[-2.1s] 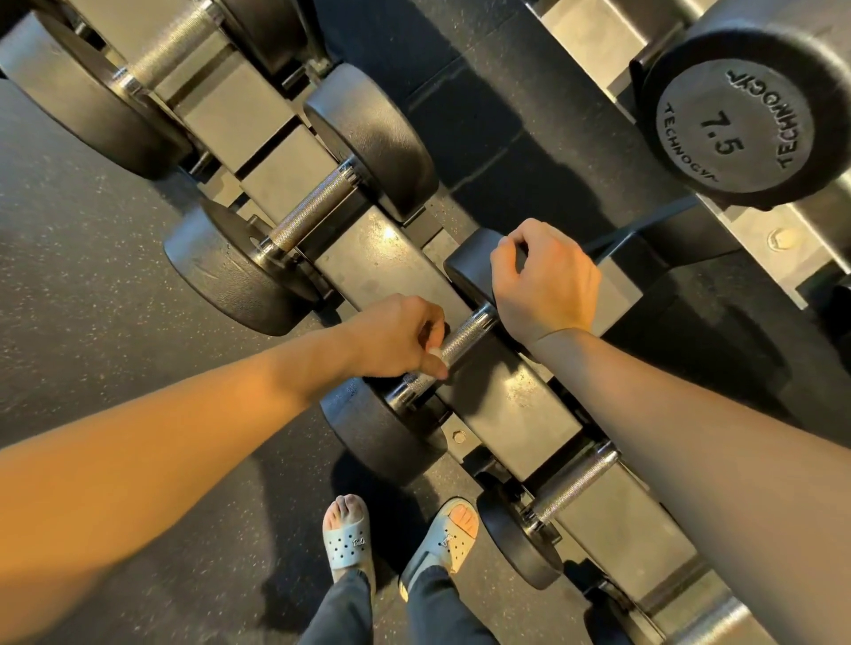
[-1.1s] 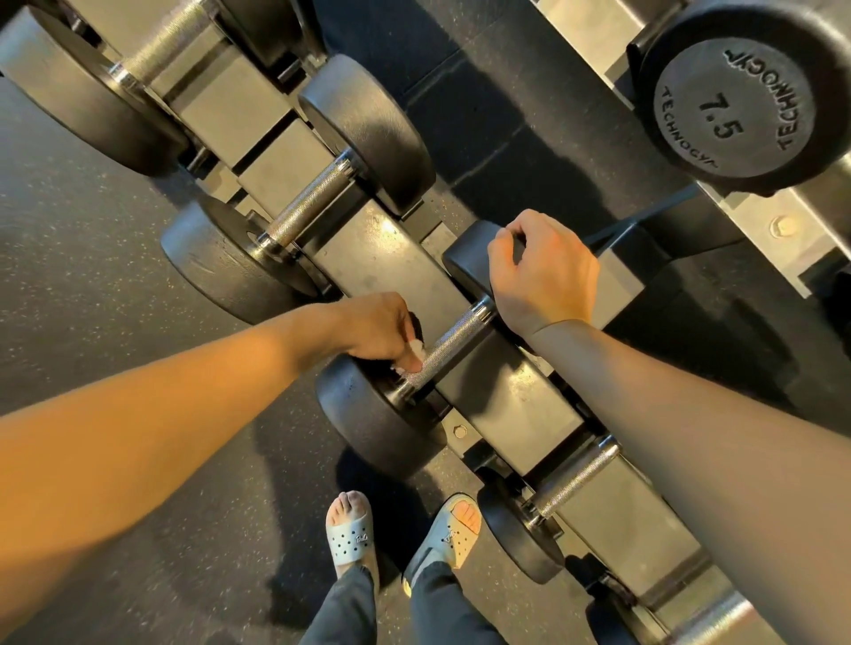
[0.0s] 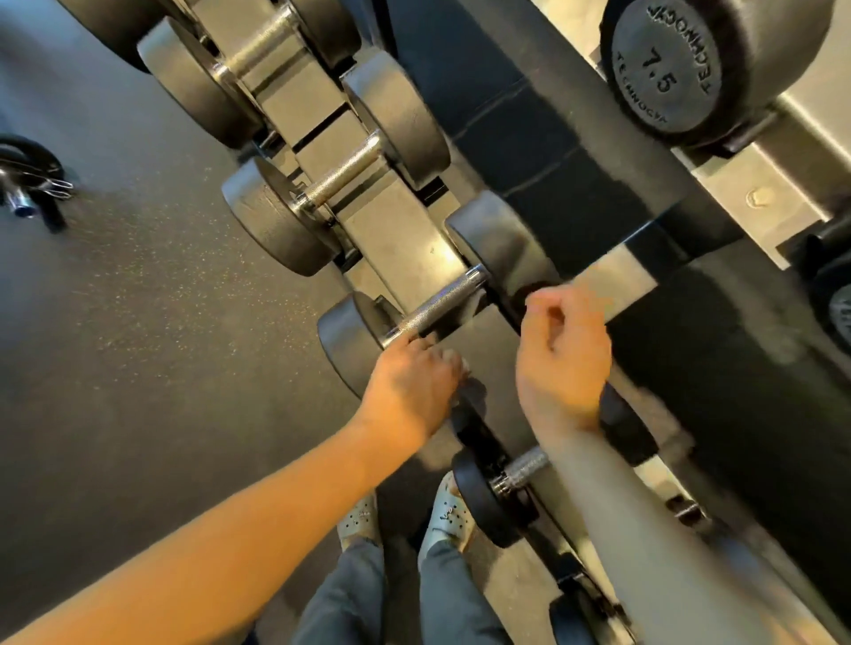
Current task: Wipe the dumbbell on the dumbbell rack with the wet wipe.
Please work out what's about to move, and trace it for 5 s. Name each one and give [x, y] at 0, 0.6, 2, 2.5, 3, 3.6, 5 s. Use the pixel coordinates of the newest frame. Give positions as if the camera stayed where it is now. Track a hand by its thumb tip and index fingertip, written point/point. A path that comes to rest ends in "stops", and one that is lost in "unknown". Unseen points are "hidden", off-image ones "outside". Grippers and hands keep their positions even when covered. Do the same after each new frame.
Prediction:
white wet wipe: hidden [437, 319] [475, 297] [424, 336] [399, 328] [376, 262] [302, 201]
left hand: [461, 367]/[449, 366] [365, 288]/[352, 268] [365, 289]/[371, 297] [362, 291]/[372, 293] [356, 291]/[370, 290] [349, 281]/[365, 287] [240, 155]/[249, 156]
right hand: [532, 303]/[526, 305] [442, 312]/[438, 321] [479, 303]/[461, 299] [427, 340]/[416, 333] [406, 359]/[406, 359] [374, 266]/[372, 254] [311, 206]/[309, 204]

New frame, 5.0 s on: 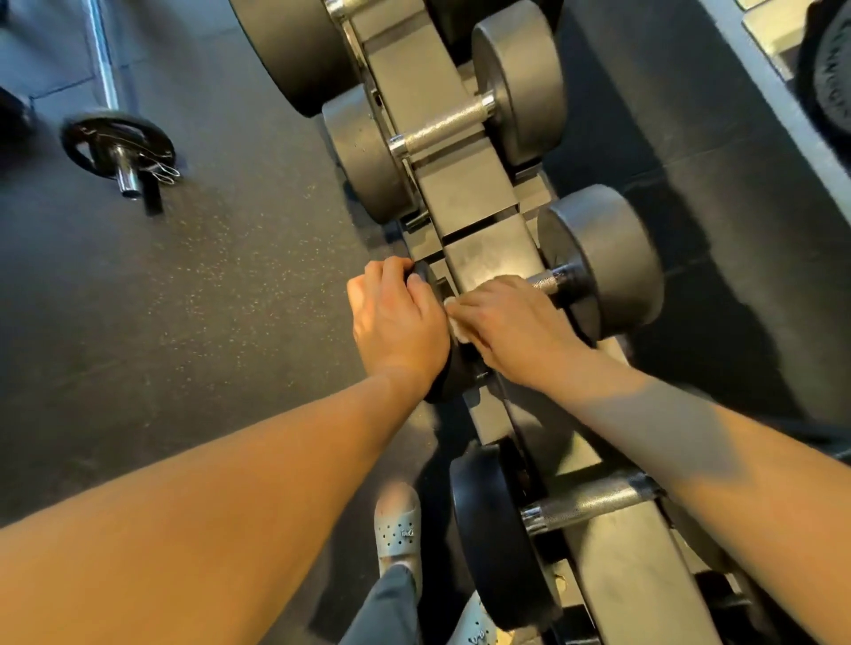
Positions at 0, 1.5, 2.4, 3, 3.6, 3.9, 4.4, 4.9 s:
white wet wipe: [456, 323] [522, 303] [527, 310] [488, 279] [449, 308] [451, 315] [463, 317] [476, 319]
right hand: [467, 334]/[463, 327] [534, 305]/[530, 304] [521, 322]/[523, 308] [478, 277]/[488, 272] [450, 306]/[460, 315] [462, 321]/[465, 318] [451, 317]/[463, 326] [459, 306]/[475, 324]

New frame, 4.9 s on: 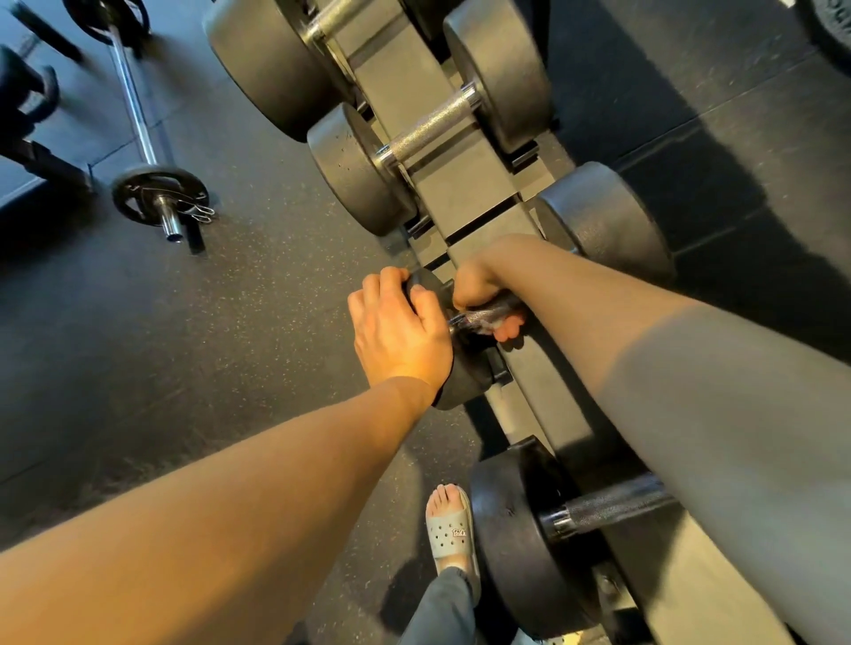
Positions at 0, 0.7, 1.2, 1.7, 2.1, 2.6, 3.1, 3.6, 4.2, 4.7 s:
white wet wipe: [484, 319] [514, 321] [541, 323] [554, 316] [557, 327] [568, 261] hidden hidden hidden hidden
left hand: [414, 285]/[412, 281] [415, 285]/[411, 280] [434, 287]/[425, 261] [514, 302]/[523, 298] [521, 311]/[531, 310] [547, 242]/[570, 253] [549, 261]/[564, 299] [552, 252]/[560, 274] [564, 269]/[560, 288] [548, 261]/[563, 278]
right hand: [465, 307]/[483, 324] [490, 315]/[487, 301] [574, 325]/[559, 305] [582, 316]/[577, 309] [593, 328]/[583, 327] [650, 212]/[637, 222] [596, 139]/[578, 169] [587, 131]/[576, 166] [588, 133]/[579, 161] [589, 135]/[582, 158]

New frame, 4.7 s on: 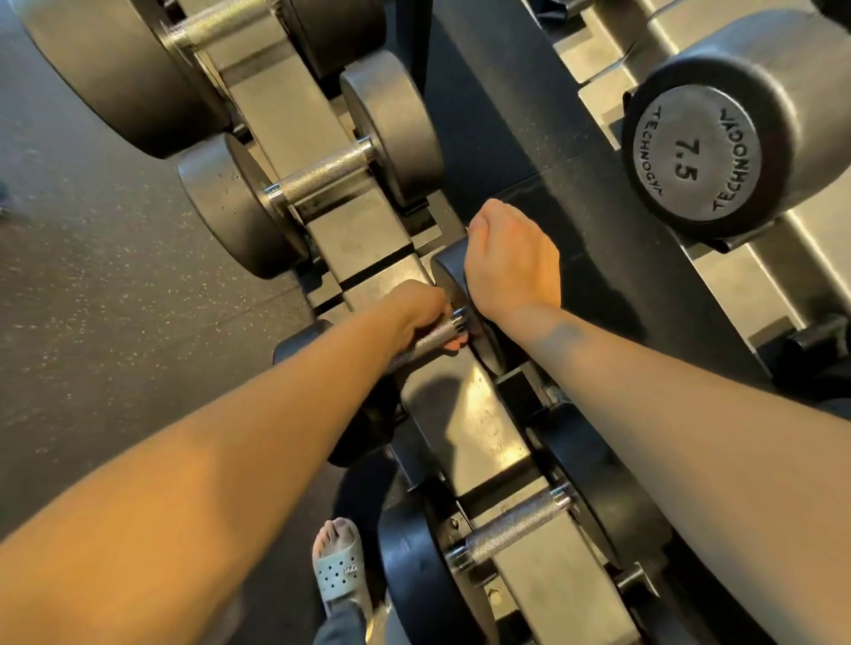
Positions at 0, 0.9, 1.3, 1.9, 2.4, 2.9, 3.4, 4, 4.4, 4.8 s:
white wet wipe: hidden hidden [451, 331] [475, 358] [473, 337] [455, 330] [450, 329] [444, 328] [429, 340] [414, 351]
left hand: [440, 312]/[453, 327] [446, 322]/[457, 348] [461, 321]/[459, 320] [473, 360]/[465, 355] [483, 349]/[473, 334] [454, 339]/[456, 341] [444, 305]/[454, 336] [452, 316]/[423, 325] [467, 314]/[443, 328] [377, 357]/[381, 346]
right hand: [478, 216]/[472, 233] [481, 215]/[476, 236] [479, 216]/[473, 236] [478, 218]/[474, 238] [475, 222]/[471, 233] [477, 225]/[473, 235] [473, 228]/[473, 233] stops

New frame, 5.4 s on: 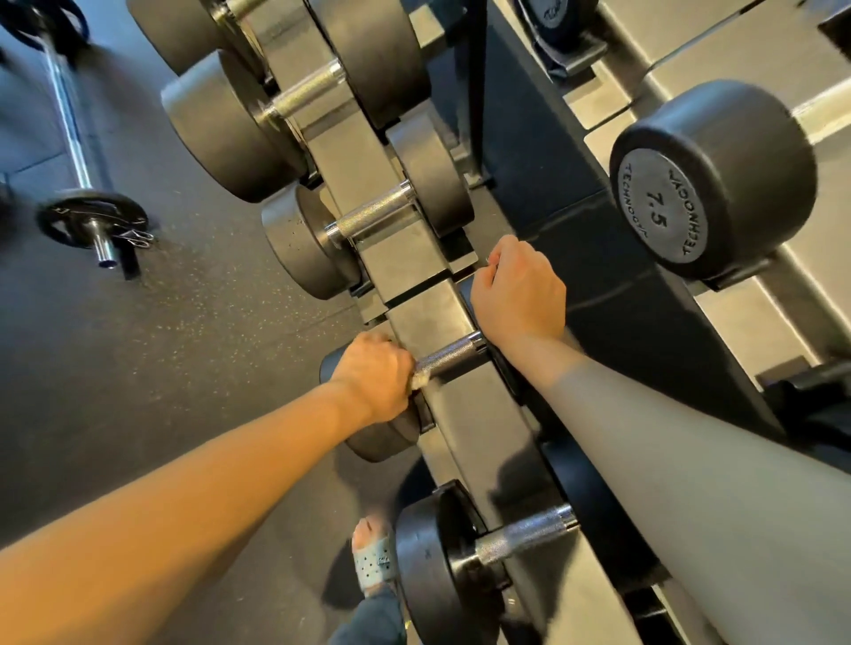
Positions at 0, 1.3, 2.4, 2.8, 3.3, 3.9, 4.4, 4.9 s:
white wet wipe: [418, 379] [353, 241] [322, 209] [343, 227] [336, 228] [335, 230] [367, 224] [378, 223]
left hand: [415, 379]/[404, 370] [279, 177]/[290, 189] [269, 190]/[287, 187] [267, 188]/[287, 187] [269, 190]/[286, 188] [271, 187]/[290, 189] [273, 190]/[293, 196] [273, 190]/[293, 195]
right hand: [485, 262]/[490, 265] [351, 243]/[356, 236] [334, 235]/[328, 232] [326, 213]/[327, 217] [338, 221]/[339, 224] [356, 236]/[338, 229] [371, 226]/[369, 221] [393, 219]/[391, 211]

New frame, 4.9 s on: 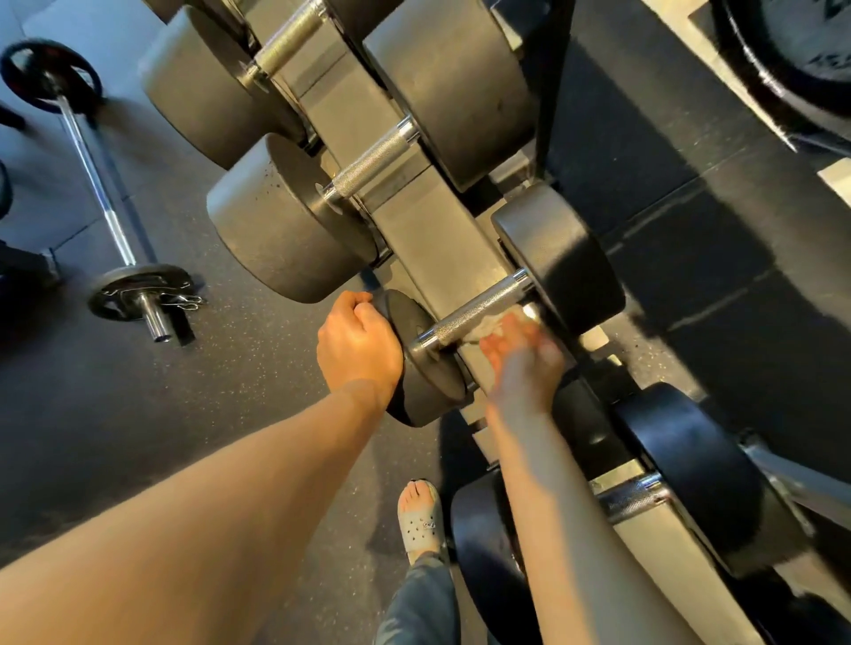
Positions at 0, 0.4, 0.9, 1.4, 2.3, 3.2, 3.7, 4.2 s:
white wet wipe: [489, 328] [490, 327] [448, 328] [492, 292] [450, 313] [501, 283] [508, 280] [514, 308]
left hand: [356, 307]/[379, 306] [355, 306]/[378, 305] [354, 305]/[378, 301] [356, 308]/[373, 304] [392, 279]/[404, 259] [496, 283]/[510, 288] [501, 298]/[522, 292] [534, 295]/[543, 282]
right hand: [508, 321]/[507, 313] [502, 328]/[494, 321] [464, 318]/[460, 343] [513, 289]/[495, 318] [469, 310]/[448, 336] [600, 202]/[568, 231] [591, 202]/[570, 227] [589, 195]/[570, 224]

